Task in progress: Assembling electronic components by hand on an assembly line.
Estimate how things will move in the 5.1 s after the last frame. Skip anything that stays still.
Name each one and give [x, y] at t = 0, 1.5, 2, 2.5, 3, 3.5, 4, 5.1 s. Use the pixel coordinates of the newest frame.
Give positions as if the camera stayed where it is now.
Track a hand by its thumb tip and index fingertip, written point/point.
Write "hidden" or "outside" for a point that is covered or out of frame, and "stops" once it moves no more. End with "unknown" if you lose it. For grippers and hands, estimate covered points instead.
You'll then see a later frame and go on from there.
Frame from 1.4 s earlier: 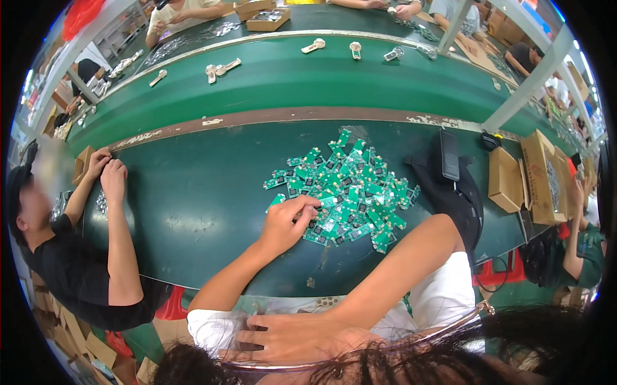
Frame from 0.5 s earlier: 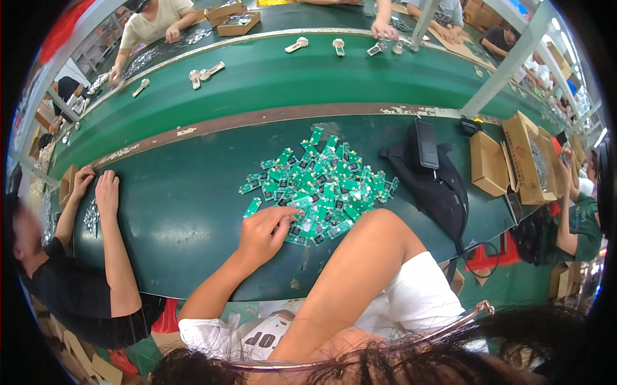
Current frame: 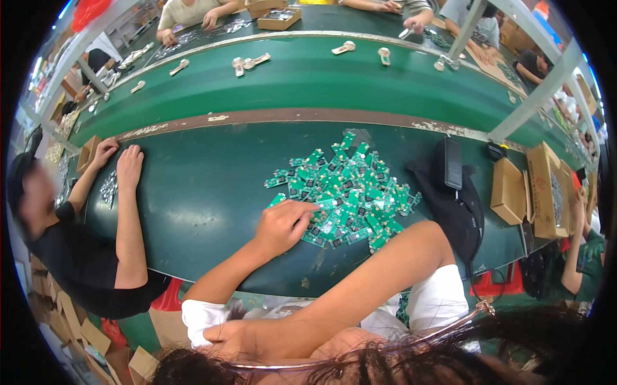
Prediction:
white plastic mini fan housing: [255, 61] [286, 62] [341, 106] [304, 161] [310, 161] [318, 151] [310, 163] [309, 169]
small green circuit board: hidden hidden hidden hidden [275, 197] [284, 192] [290, 183] [285, 199]
left hand: [307, 212]/[314, 208] [285, 200]/[280, 186] [281, 181]/[277, 170] [303, 200]/[297, 192] [290, 191]/[288, 188] [290, 189]/[289, 177] [292, 191]/[288, 177] [292, 197]/[284, 195]
right hand: [266, 361]/[243, 353] [293, 68]/[285, 58] [330, 99]/[333, 87] [303, 167]/[304, 134] [305, 183]/[291, 180] [302, 181]/[303, 175] [299, 181]/[300, 181] [297, 193]/[299, 193]

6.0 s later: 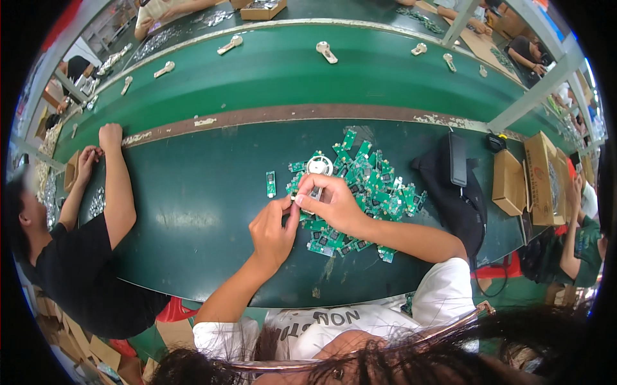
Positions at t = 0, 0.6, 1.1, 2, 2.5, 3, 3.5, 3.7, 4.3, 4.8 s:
white plastic mini fan housing: [317, 178] [313, 181] [313, 172] [317, 201] [311, 195] [310, 192] [312, 195] [311, 194] [302, 191] [302, 194]
small green circuit board: [290, 204] [291, 205] [296, 210] [309, 226] [311, 220] [307, 214] [307, 216] [308, 214] [304, 206] [307, 208]
left hand: [295, 204]/[289, 202] [295, 206]/[290, 204] [291, 204]/[288, 203] [308, 221]/[302, 219] [309, 216]/[306, 215] [308, 211]/[303, 213] [307, 210]/[304, 208] [305, 210]/[299, 199] [305, 206]/[300, 187] [307, 207]/[297, 188]
right hand: [298, 201]/[301, 202] [296, 202]/[301, 204] [304, 191]/[290, 183] [323, 212]/[320, 207] [319, 207]/[311, 200] [322, 204]/[310, 198] [325, 203]/[313, 200] [326, 203]/[313, 198] [324, 195]/[318, 186] [313, 198]/[311, 187]

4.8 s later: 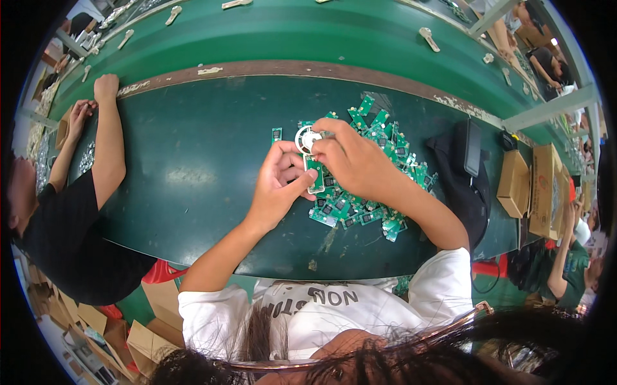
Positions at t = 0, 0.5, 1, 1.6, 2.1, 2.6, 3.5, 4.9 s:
white plastic mini fan housing: [310, 157] [313, 158] [310, 160] [290, 161] [283, 29] [297, 140] [341, 8] [425, 17]
white plastic mini fan housing: [236, 3] [236, 3] [236, 3] [236, 3] [236, 3] [236, 3] [236, 3] [344, 23]
small green circuit board: [314, 173] [315, 173] [314, 175] [305, 174] [348, 82] [305, 162] [356, 44] hidden
left hand: [314, 171]/[305, 150] [315, 167]/[305, 151] [314, 167]/[302, 153] [304, 164]/[284, 153] [316, 178]/[313, 154] [299, 166]/[290, 154] [313, 185]/[310, 168] [273, 152]/[266, 145]
right hand: [322, 162]/[322, 150] [325, 156]/[326, 150] [323, 167]/[318, 159] [307, 172]/[299, 150] [341, 80]/[341, 73] [304, 161]/[309, 149] [359, 38]/[362, 38] [344, 40]/[349, 20]

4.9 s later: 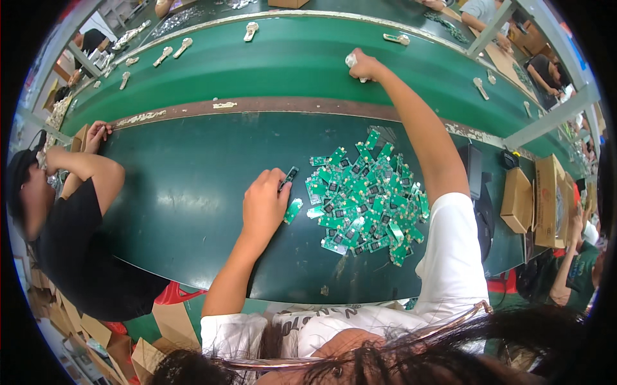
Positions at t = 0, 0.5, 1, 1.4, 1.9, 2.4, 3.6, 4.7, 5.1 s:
white plastic mini fan housing: [355, 65] [365, 169] [352, 184] [353, 186] [362, 175] [360, 182] [344, 179] stops
small green circuit board: [288, 178] [295, 181] [307, 199] [298, 208] [302, 203] [306, 196] [315, 204] [319, 202] [320, 203]
left hand: [289, 183]/[282, 177] [301, 188]/[306, 178] [323, 204]/[323, 195] [316, 200]/[309, 197] [313, 193]/[319, 195] [311, 194]/[318, 188] [316, 202]/[308, 204] [319, 205]/[315, 202] [321, 203]/[318, 201]
right hand: [354, 73]/[358, 53] [343, 146]/[352, 116] [337, 193]/[334, 177] [327, 202]/[314, 188] [329, 200]/[330, 193] [333, 193]/[331, 188] [323, 202]/[324, 201] [326, 200]/[330, 201] [328, 202]/[332, 202]

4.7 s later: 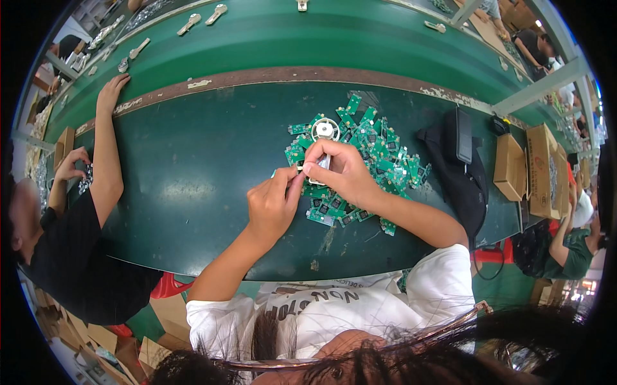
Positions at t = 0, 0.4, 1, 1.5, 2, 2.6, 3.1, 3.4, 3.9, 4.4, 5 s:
white plastic mini fan housing: [323, 144] [321, 147] [321, 148] [324, 151] [320, 142] [311, 153] [310, 149] [307, 154] [311, 153] [308, 162] [300, 160]
small green circuit board: [297, 171] [297, 172] [298, 174] [300, 178] [304, 192] [306, 181] [302, 179] [297, 174] [306, 175] stops
left hand: [299, 176]/[294, 172] [299, 173]/[296, 171] [302, 179]/[297, 176] [302, 182]/[300, 175] [305, 177]/[308, 180] [305, 172]/[305, 175] [298, 168]/[301, 171] [295, 166]/[297, 168] [300, 167]/[302, 169] [309, 178]/[303, 151] [306, 172]/[289, 148]
right hand: [305, 169]/[309, 169] [306, 171]/[311, 171] [307, 171]/[311, 172] [306, 179]/[311, 177] [310, 164]/[290, 154] [320, 161]/[315, 155] [318, 158]/[313, 152] [316, 162]/[312, 157] [319, 162]/[314, 156] [315, 173]/[317, 169] [312, 174]/[292, 131]

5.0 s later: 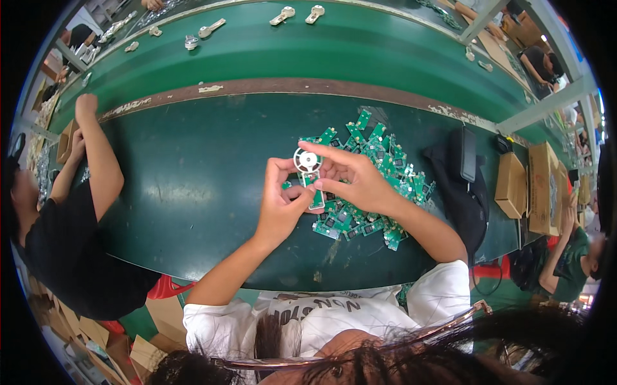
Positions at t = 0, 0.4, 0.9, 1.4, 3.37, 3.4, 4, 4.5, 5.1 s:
white plastic mini fan housing: [310, 174] [366, 44] [430, 47] stops
white plastic mini fan housing: [281, 16] [281, 16] outside [267, 35] [336, 160] [337, 159] [355, 154] [350, 160] [341, 165]
small green circuit board: [313, 191] [365, 50] [434, 52] stops
small green circuit board: [286, 185] [286, 196] [286, 209] [286, 220] [282, 168] [280, 166] [303, 176] [308, 180] [302, 184]
left hand: [314, 186]/[298, 161] [322, 198]/[327, 179] [298, 193]/[291, 182] [290, 205]/[282, 198] [289, 170]/[279, 140] [288, 168]/[273, 138] [308, 181]/[303, 176] [311, 183]/[305, 179] [304, 182]/[298, 183]
right hand: [321, 188]/[303, 145] [371, 62]/[374, 50] [287, 34]/[294, 18] [292, 54]/[292, 37] [316, 179]/[316, 177] [316, 180]/[316, 178] [320, 176]/[321, 172] [318, 176]/[319, 174] [316, 178]/[315, 177]

